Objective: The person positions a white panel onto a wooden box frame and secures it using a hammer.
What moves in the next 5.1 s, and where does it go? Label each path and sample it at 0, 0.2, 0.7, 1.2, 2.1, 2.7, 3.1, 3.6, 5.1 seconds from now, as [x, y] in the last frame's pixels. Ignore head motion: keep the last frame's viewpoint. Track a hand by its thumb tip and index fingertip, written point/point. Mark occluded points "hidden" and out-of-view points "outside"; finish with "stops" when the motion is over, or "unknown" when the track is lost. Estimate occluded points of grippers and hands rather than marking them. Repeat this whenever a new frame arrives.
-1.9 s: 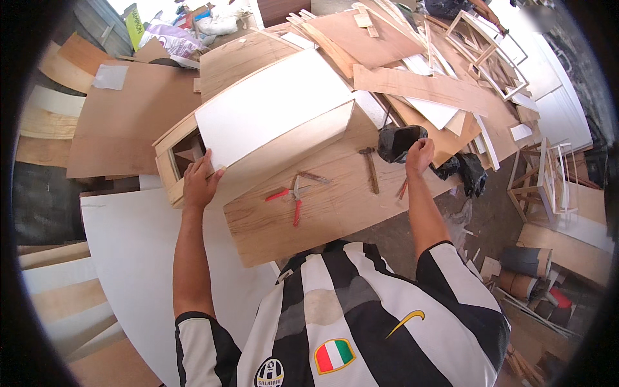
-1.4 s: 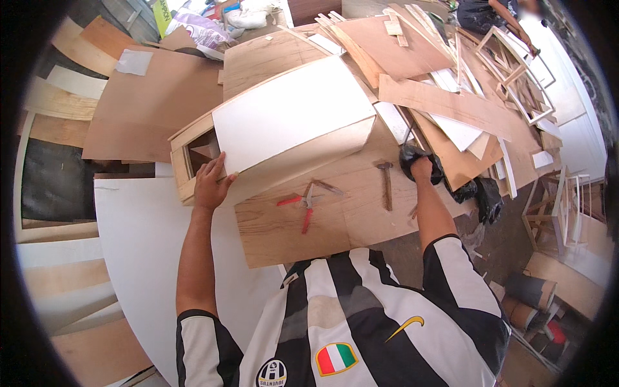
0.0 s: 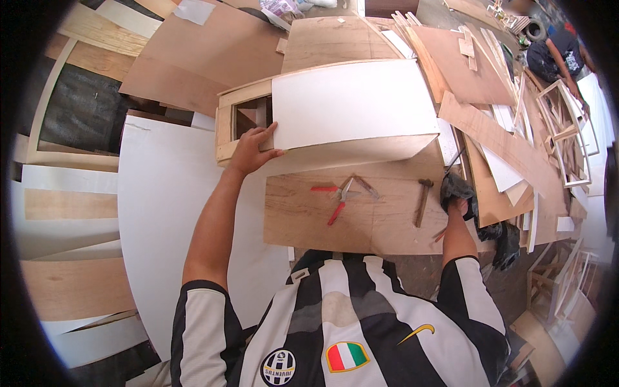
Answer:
left hand: [282, 152]/[276, 123] [277, 146]/[275, 123] [287, 157]/[282, 120] [296, 154]/[291, 121] [294, 151]/[289, 121] [295, 152]/[291, 122] [295, 151]/[290, 122] [295, 150]/[290, 121] [291, 154]/[283, 123]
right hand: [455, 190]/[458, 194] [456, 190]/[459, 192] [465, 186]/[466, 185] [409, 165]/[409, 164] [297, 140]/[298, 140] [296, 143]/[298, 141] [301, 146]/[299, 142] [300, 148]/[297, 143] [420, 208]/[430, 205]

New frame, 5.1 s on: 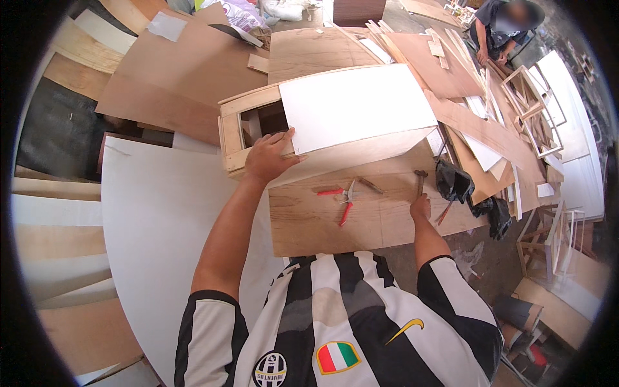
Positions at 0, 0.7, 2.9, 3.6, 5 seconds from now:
hammer with wooden handle: [420, 188] [364, 175] [316, 155] stops
right hand: [415, 199]/[424, 195] [372, 191]/[373, 182] [334, 172]/[333, 149] stops

